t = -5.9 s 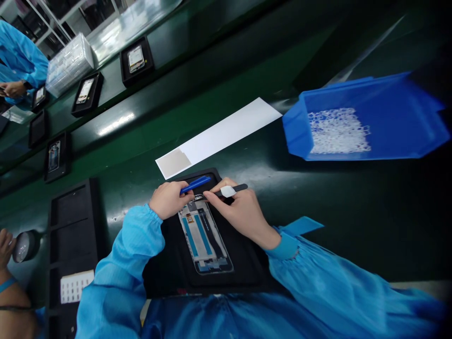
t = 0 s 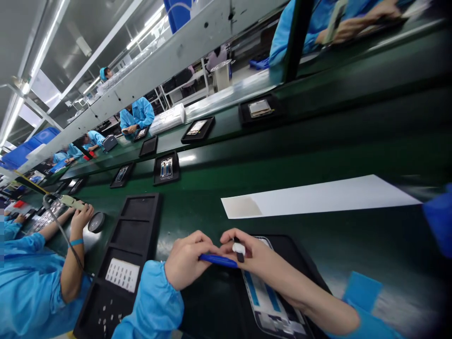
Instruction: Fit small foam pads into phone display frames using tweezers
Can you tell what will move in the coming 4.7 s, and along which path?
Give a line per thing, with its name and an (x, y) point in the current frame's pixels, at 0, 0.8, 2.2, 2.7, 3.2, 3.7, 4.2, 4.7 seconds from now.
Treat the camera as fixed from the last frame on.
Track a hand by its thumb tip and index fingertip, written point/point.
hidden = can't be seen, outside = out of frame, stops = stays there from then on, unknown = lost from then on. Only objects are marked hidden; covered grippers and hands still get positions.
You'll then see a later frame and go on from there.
black tray with phone display frame: (279, 290) (279, 290) (279, 290) (279, 290) (284, 300) (288, 309) (290, 320) (291, 318)
blue pen-shaped tool with cream tip: (216, 260) (203, 247) (216, 242) (218, 240) (220, 238) (223, 233) (233, 243) (240, 246)
black tweezers with white pad: (239, 250) (288, 256) (301, 262) (295, 255) (290, 249) (286, 244) (297, 270) (294, 273)
left hand: (213, 255)/(224, 256) (228, 241)/(220, 238) (237, 246)/(222, 243) (227, 240)/(214, 237) (237, 241)/(224, 239) (240, 238)/(225, 232) (249, 251)/(240, 244) (255, 253)/(248, 247)
right hand: (218, 255)/(221, 244) (268, 255)/(265, 248) (267, 253)/(275, 246) unknown

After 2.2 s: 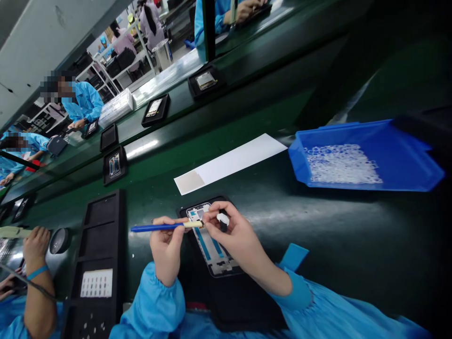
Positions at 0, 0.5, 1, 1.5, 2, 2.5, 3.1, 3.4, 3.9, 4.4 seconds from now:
black tray with phone display frame: (222, 252) (222, 252) (225, 253) (226, 254) (228, 261) stops
blue pen-shaped tool with cream tip: (166, 226) (167, 224) (170, 221) (174, 214) (183, 219) (189, 219) (198, 223) (201, 219) (208, 240) (214, 245)
black tweezers with white pad: (223, 219) (221, 214) (220, 209) (219, 205) (227, 222) (226, 225) (226, 226) (226, 226) (229, 225) (263, 196)
left hand: (181, 224)/(172, 224) (171, 222)/(166, 220) (180, 219)/(174, 219) (187, 213)/(176, 211) (195, 221)/(189, 217) (200, 221)/(195, 217) (207, 223)/(209, 220) (211, 222)/(213, 218) (192, 231)/(203, 226) (200, 236)/(210, 226)

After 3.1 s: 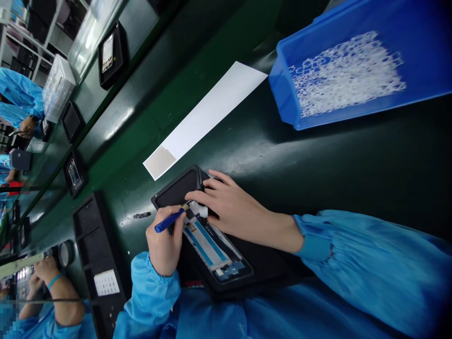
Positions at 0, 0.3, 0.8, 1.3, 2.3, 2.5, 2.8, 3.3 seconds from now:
blue pen-shaped tool with cream tip: (171, 218) (172, 213) (187, 229) (198, 227) (175, 173) (172, 173) (169, 189) (182, 192)
black tweezers with white pad: (202, 208) (202, 207) (205, 206) (230, 171) (176, 138) (185, 132) (210, 190) (210, 196)
left hand: (181, 214)/(181, 210) (183, 212)/(185, 207) (170, 224)/(179, 216) (182, 222)/(190, 207) (160, 176)/(173, 162) (158, 179)/(170, 163) (170, 191)/(173, 193) (184, 199)/(182, 206)
right hand: (209, 206)/(186, 199) (209, 206)/(187, 199) (206, 201)/(189, 201) (206, 170)/(192, 163) (164, 144)/(173, 143) (165, 135)/(179, 139) (187, 190)/(204, 193) (192, 196)/(202, 202)

